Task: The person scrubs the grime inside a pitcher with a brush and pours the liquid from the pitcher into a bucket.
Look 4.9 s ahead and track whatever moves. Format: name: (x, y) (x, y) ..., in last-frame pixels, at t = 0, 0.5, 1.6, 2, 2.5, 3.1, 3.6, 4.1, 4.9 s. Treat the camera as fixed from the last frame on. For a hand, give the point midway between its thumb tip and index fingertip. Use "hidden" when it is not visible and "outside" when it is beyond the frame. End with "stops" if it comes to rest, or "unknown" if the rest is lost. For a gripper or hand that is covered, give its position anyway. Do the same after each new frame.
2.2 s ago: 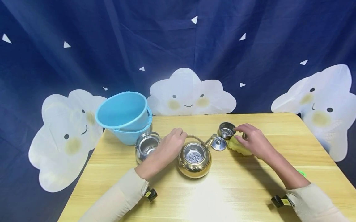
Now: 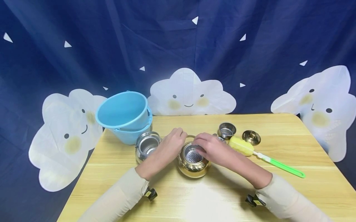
perforated steel tea strainer: (194, 155) (194, 155) (192, 155) (193, 155) (193, 155) (193, 154) (193, 153) (195, 151) (200, 139)
right hand: (194, 148) (191, 146) (190, 145) (191, 145) (191, 144) (192, 143) (193, 142) (194, 140) (202, 130)

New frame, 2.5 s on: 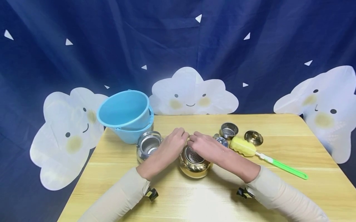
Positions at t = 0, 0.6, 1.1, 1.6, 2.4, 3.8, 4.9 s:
perforated steel tea strainer: (195, 155) (195, 154) (195, 153) (197, 151) (202, 140) (207, 125) (207, 130)
right hand: (193, 144) (194, 143) (195, 142) (196, 140) (205, 130) (212, 118) (212, 123)

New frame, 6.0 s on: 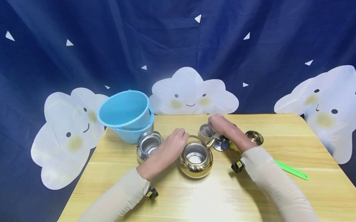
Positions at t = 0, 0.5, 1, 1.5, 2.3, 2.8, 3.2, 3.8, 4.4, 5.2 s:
yellow sponge brush with green handle: (286, 168) (286, 168) (286, 168) (286, 168) (286, 168) (286, 168) (286, 168) (286, 168) (262, 155) (262, 156)
right hand: (211, 126) (211, 128) (210, 128) (215, 128) (225, 134) (236, 139) (241, 143) (251, 151) (261, 157) (266, 160)

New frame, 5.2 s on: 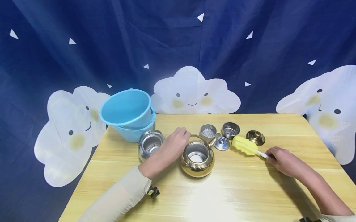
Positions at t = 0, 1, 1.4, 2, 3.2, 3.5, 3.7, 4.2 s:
yellow sponge brush with green handle: (264, 155) (259, 146) (254, 145) (241, 144) (224, 144) (221, 143) (217, 142) (211, 144)
right hand: (267, 159) (262, 148) (255, 145) (243, 145) (230, 140) (224, 139) (219, 140) (213, 142)

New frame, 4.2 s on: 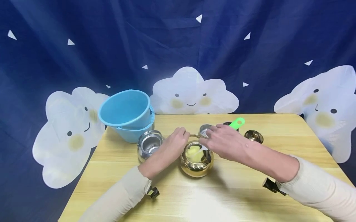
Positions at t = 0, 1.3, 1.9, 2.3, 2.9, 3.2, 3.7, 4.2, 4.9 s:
yellow sponge brush with green handle: (210, 143) (206, 144) (206, 142) (204, 137) (210, 145) (212, 146) (212, 146) (205, 150) (205, 134)
right hand: (213, 142) (201, 149) (204, 149) (202, 148) (208, 154) (205, 152) (209, 147) (203, 154) (203, 149)

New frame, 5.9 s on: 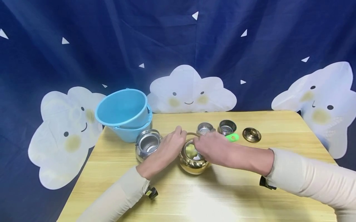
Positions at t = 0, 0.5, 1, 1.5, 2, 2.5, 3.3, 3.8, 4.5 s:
yellow sponge brush with green handle: (208, 145) (210, 149) (211, 151) (214, 149) (217, 148) (221, 147) (229, 143) (234, 140) (246, 138)
right hand: (203, 148) (206, 150) (207, 156) (210, 154) (215, 153) (220, 150) (231, 142) (239, 141) (253, 142)

